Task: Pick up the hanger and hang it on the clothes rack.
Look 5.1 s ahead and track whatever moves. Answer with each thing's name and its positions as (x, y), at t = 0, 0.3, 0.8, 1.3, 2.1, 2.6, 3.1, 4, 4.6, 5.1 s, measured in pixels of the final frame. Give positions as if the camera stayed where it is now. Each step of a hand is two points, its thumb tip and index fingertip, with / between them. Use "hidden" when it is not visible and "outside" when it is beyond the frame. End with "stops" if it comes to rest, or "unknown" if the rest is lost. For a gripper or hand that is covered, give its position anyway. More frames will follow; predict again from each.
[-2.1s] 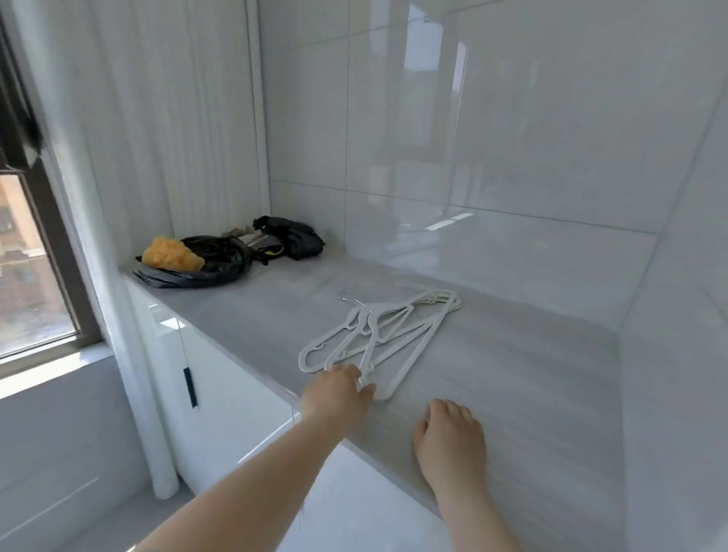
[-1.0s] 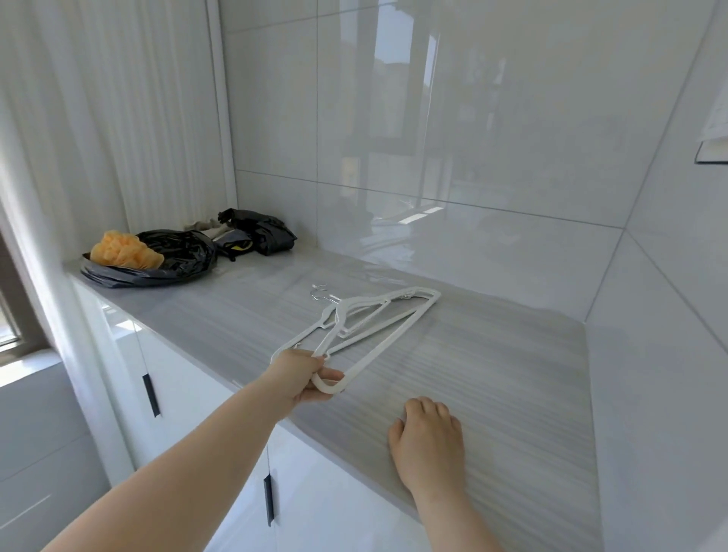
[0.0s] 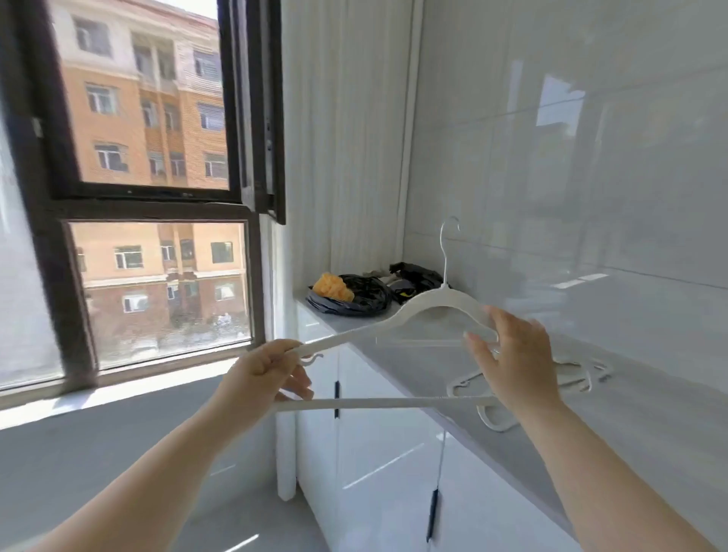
white plastic hanger: (438, 353) (173, 389) hidden hidden hidden hidden hidden hidden hidden hidden
white plastic hanger: (557, 385) (557, 385) (557, 385) (557, 385) (557, 385) (557, 385) (557, 385) (557, 385) (534, 380) (539, 375)
left hand: (292, 355)/(309, 364) outside unknown
right hand: (468, 332)/(484, 319) (228, 334)/(242, 341) unknown

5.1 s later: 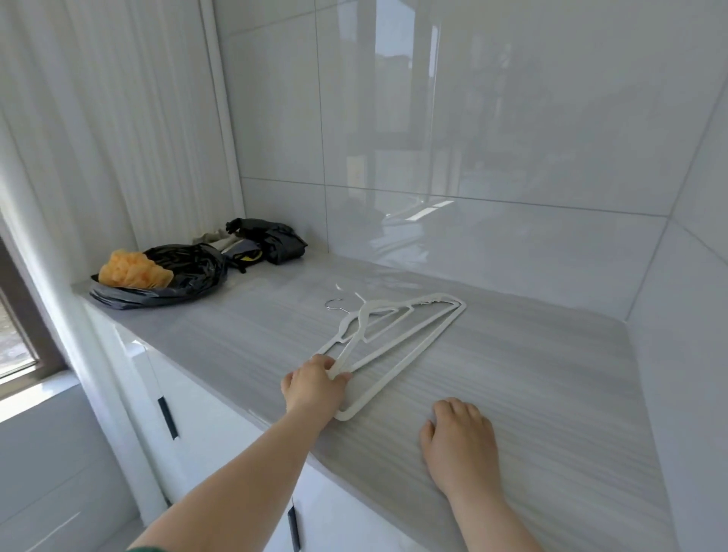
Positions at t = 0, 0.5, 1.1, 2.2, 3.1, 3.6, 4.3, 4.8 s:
white plastic hanger: (392, 344) (369, 356) outside hidden hidden hidden hidden hidden
left hand: (343, 365)/(334, 361) (275, 376)/(283, 381) unknown
right hand: (427, 408)/(428, 402) (432, 436)/(437, 428) (88, 381)/(97, 328) unknown

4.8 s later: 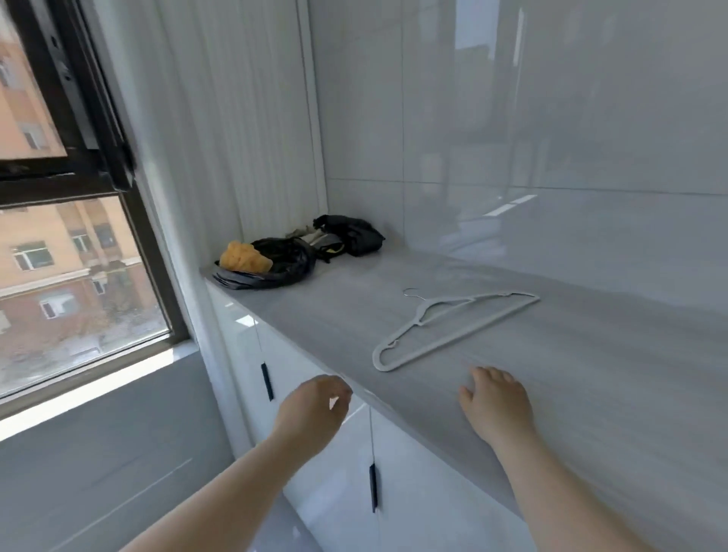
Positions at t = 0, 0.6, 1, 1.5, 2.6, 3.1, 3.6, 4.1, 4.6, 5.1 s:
white plastic hanger: (444, 324) (455, 313) (443, 326) (413, 341) outside hidden hidden hidden hidden hidden
left hand: (341, 382)/(351, 382) (408, 350)/(392, 334) (392, 377)/(367, 349) (351, 386)/(341, 391) unknown
right hand: (459, 376)/(471, 374) (459, 375)/(467, 372) (462, 374)/(466, 369) (466, 374)/(468, 371) (34, 393)/(41, 381) unknown

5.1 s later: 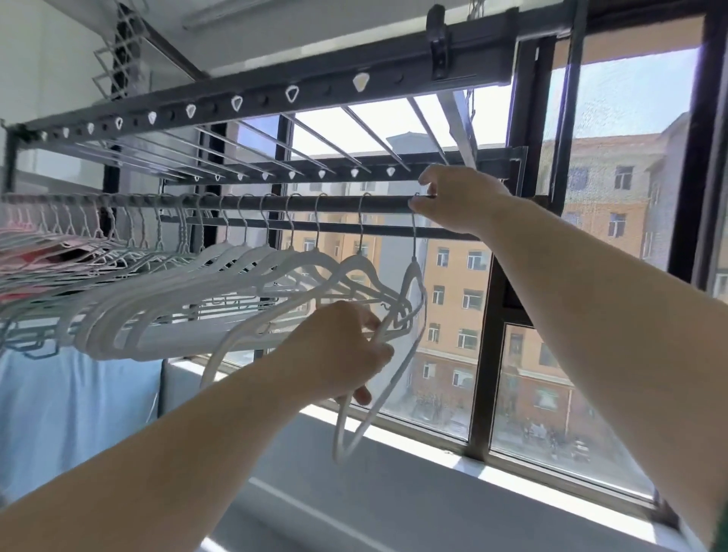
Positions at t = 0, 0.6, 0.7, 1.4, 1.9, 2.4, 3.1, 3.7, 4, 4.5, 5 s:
white plastic hanger: (305, 294) (305, 294) (305, 294) (305, 294) (305, 294) (305, 294) (305, 294) (305, 294) (304, 303) (288, 311) (275, 309)
white plastic hanger: (347, 296) (347, 296) (347, 296) (347, 296) (326, 328) (342, 334) (218, 329) stops
white plastic hanger: (396, 341) (406, 336) (407, 341) (353, 344) stops
left hand: (390, 339)/(392, 322) (407, 334)/(392, 325) (399, 324)/(382, 310) (191, 380)/(197, 339) (242, 380)/(252, 361) (289, 426)/(313, 401) (141, 323)/(178, 302) (180, 326)/(181, 300) (186, 335)/(187, 307) (205, 369)/(201, 337) (217, 374)/(228, 353)
right hand: (409, 195)/(413, 173) (413, 210)/(422, 187) (414, 208)/(423, 184) (372, 206)/(392, 180) (367, 225)/(390, 199) (362, 232)/(380, 205) (316, 190)/(322, 175) (313, 208)/(317, 199) stops

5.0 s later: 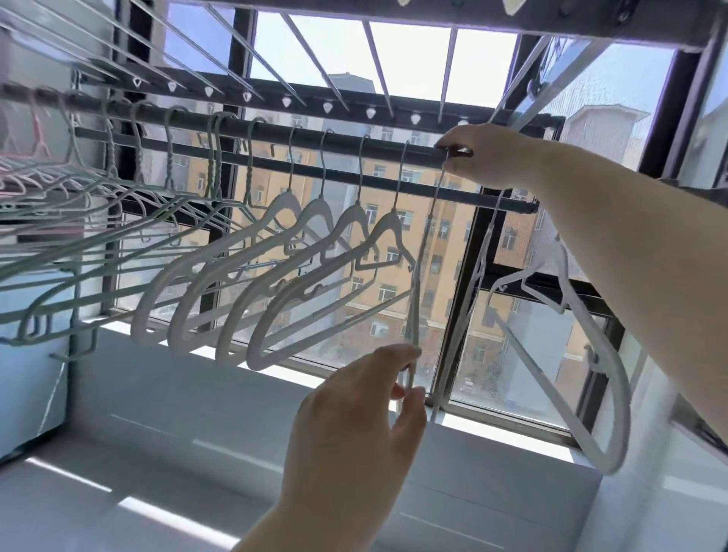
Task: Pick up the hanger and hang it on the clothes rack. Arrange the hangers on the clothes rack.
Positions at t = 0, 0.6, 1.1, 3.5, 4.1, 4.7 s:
green wire hanger: (207, 259) (207, 259) (207, 259) (207, 259) (207, 259) (247, 283)
left hand: (434, 391)/(427, 358) (309, 337)/(311, 304) (277, 336)/(274, 304) unknown
right hand: (442, 161)/(432, 144) (442, 158)/(436, 135) (394, 148)/(389, 135) unknown

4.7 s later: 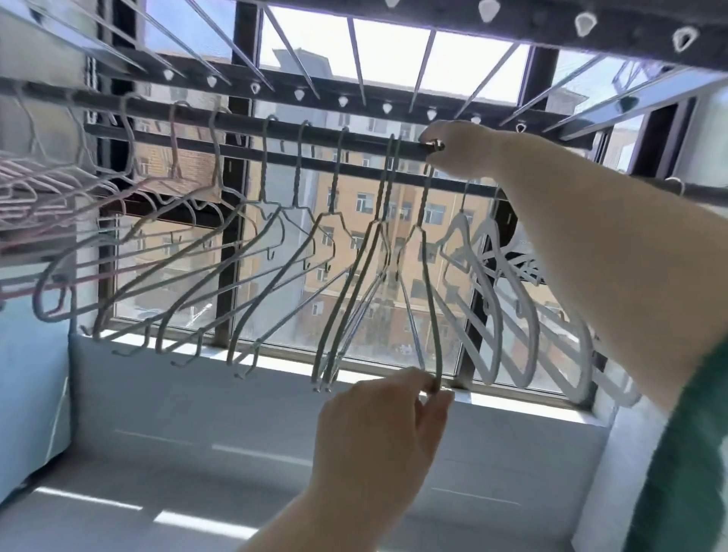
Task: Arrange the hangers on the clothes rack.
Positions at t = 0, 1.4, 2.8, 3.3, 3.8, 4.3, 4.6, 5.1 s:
green wire hanger: (301, 285) (326, 280) (338, 286) (338, 286) hidden hidden hidden hidden
gray wire hanger: (102, 233) (102, 233) (102, 233) (102, 233) (39, 223) outside outside outside
left hand: (457, 376)/(442, 365) (298, 342)/(296, 331) (115, 339)/(155, 326) unknown
right hand: (436, 153)/(420, 137) (427, 160)/(418, 140) (402, 140)/(403, 109) unknown

